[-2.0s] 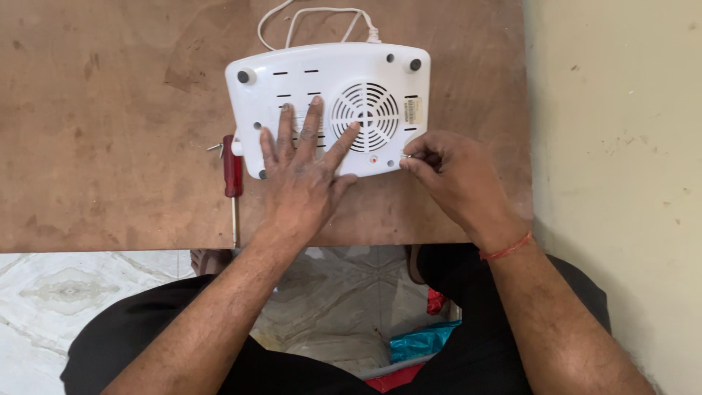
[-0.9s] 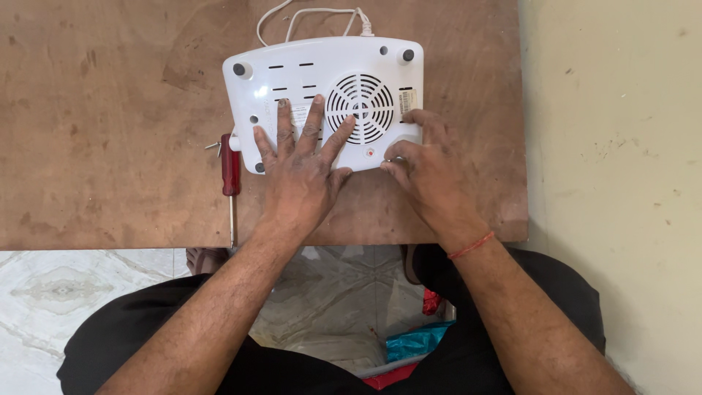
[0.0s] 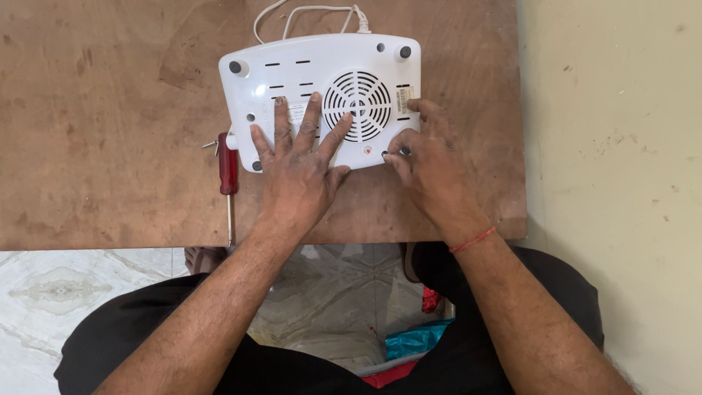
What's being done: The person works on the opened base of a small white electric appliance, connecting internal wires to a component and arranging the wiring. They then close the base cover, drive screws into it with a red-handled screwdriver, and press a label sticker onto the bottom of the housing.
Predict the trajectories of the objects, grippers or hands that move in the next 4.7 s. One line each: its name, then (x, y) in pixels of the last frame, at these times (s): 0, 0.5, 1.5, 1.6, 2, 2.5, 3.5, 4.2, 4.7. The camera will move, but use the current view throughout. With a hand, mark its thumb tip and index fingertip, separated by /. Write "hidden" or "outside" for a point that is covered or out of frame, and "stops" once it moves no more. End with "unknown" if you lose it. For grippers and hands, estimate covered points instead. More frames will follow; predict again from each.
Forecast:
red-handled screwdriver: (228, 185) (228, 185) (228, 185) (228, 185) (228, 185) (229, 187) (351, 164) (362, 159) (435, 163)
left hand: (345, 174)/(349, 120) (346, 174)/(351, 121) (346, 172)/(351, 118) (345, 169)/(348, 117) (214, 106)/(202, 96) (243, 171)/(217, 166) (354, 157)/(354, 142) (367, 167)/(360, 141) (353, 172)/(361, 131)
right hand: (388, 162)/(396, 153) (395, 157)/(395, 144) (360, 163)/(361, 130) (361, 163)/(360, 132) (373, 154)/(361, 133) (387, 152)/(361, 133) (393, 137)/(375, 110) (374, 137)/(376, 107) (457, 148)/(476, 117)

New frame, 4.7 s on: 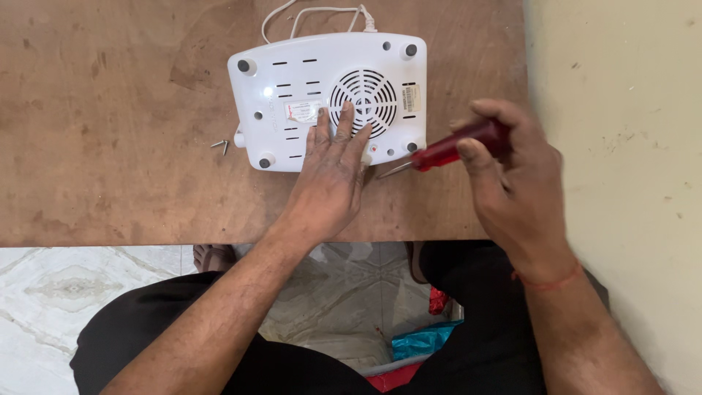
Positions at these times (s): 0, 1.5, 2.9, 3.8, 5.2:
red-handled screwdriver: (437, 155) (420, 175) (412, 175) (414, 174) (424, 177)
left hand: (358, 168)/(366, 128) (350, 171)/(371, 131) (372, 172)/(375, 132) stops
right hand: (458, 141)/(478, 110) (418, 192)/(426, 168) (427, 216)/(414, 197) (436, 212)/(424, 186) (427, 193)/(448, 184)

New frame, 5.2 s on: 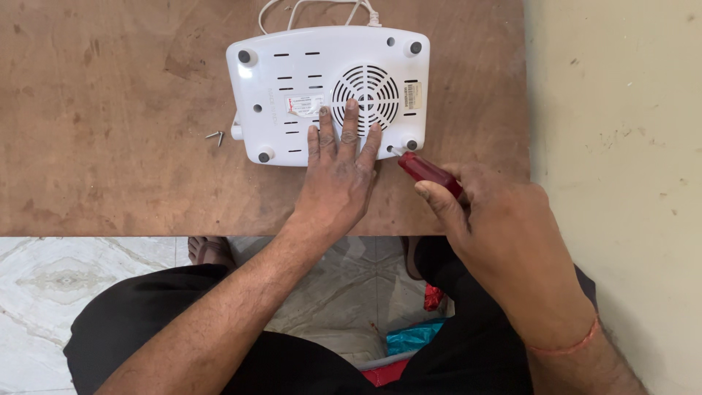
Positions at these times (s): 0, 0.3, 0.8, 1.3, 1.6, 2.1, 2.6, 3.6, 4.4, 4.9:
red-handled screwdriver: (419, 169) (418, 170) (413, 173) (411, 173) (400, 179) (405, 178) (411, 173) (416, 169) (415, 173) (415, 177)
left hand: (371, 168)/(373, 127) (372, 168)/(373, 127) (367, 165)/(374, 126) (373, 166)/(373, 125) (386, 178)/(372, 125) (390, 177)/(374, 126) stops
right hand: (422, 186)/(444, 177) (422, 186)/(437, 161) (428, 205)/(426, 178) (424, 189)/(421, 180) (416, 199)/(411, 185) (404, 207)/(426, 187) (418, 195)/(450, 210) (423, 179)/(458, 212) (415, 198)/(442, 188) (401, 201)/(418, 161)

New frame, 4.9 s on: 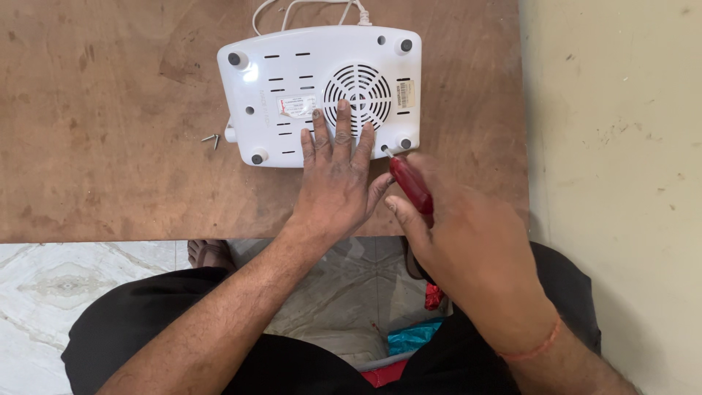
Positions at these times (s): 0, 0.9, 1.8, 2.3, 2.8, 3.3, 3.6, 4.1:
red-handled screwdriver: (406, 176) (372, 237) (277, 219) (219, 185) stops
small metal screw: (208, 137) (208, 137) (208, 137) (200, 135) (181, 123) (179, 77) (196, 88) (207, 84)
left hand: (390, 179)/(367, 126) (346, 170)/(360, 132) (170, 116)/(162, 109) (200, 134)/(193, 127) (178, 109)/(168, 109) (161, 81)/(160, 83) (186, 93)/(187, 73) (200, 81)/(200, 76)
right hand: (393, 200)/(410, 159) (402, 232)/(390, 208) (342, 217)/(336, 212) (328, 228)/(330, 203) (302, 231)/(312, 204) (232, 199)/(243, 183) (237, 137)/(243, 115) (245, 127)/(243, 102)

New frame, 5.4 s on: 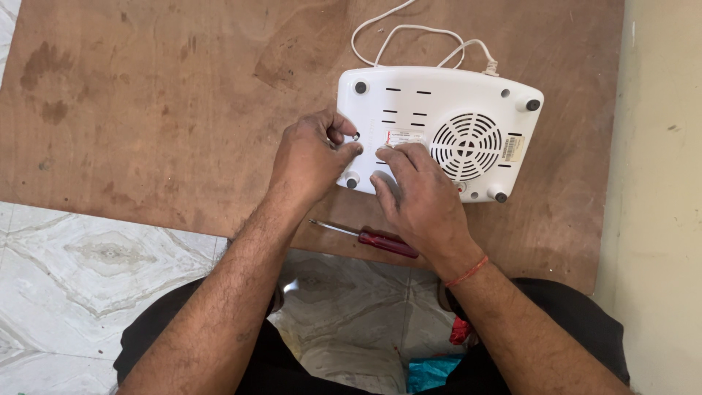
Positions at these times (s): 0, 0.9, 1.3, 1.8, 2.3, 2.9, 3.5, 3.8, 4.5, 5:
small metal screw: hidden hidden hidden hidden hidden (298, 149) (292, 140) (337, 108) (426, 141) (530, 82)
left hand: (359, 149)/(347, 136) (356, 140)/(348, 136) (354, 138)/(347, 134) (354, 136)/(347, 133) (337, 119)/(334, 118) (300, 150)/(286, 146) (299, 132)/(288, 146) (339, 114)/(335, 122) (423, 151)/(412, 136) (446, 198)/(457, 130)
right hand: (374, 181)/(379, 153) (375, 184)/(379, 156) (377, 185)/(382, 158) (377, 186)/(382, 159) (374, 191)/(377, 169) (349, 257)/(356, 242) (348, 247)/(353, 233) (383, 198)/(383, 170) (442, 138)/(440, 132) (547, 80)/(553, 73)

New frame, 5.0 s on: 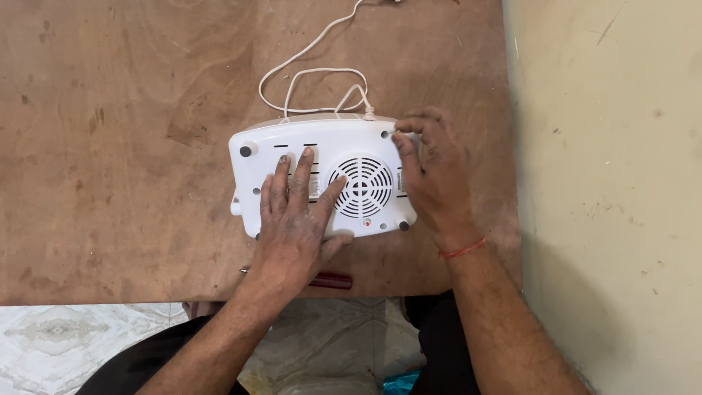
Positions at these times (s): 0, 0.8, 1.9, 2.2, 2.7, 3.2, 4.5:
red-handled screwdriver: (314, 280) (314, 280) (314, 280) (314, 280) (314, 280) (314, 280) (281, 281)
left hand: (347, 243)/(341, 183) (346, 242)/(346, 182) (344, 242)/(348, 184) (344, 241)/(347, 184) (344, 241)/(348, 185) (343, 242)/(347, 185) (352, 294)/(355, 274)
right hand: (399, 135)/(403, 128) (386, 140)/(392, 133) (386, 140)/(393, 136) (386, 141)/(393, 137) (386, 140)/(392, 138) (390, 143)/(391, 138) (414, 126)/(412, 113)

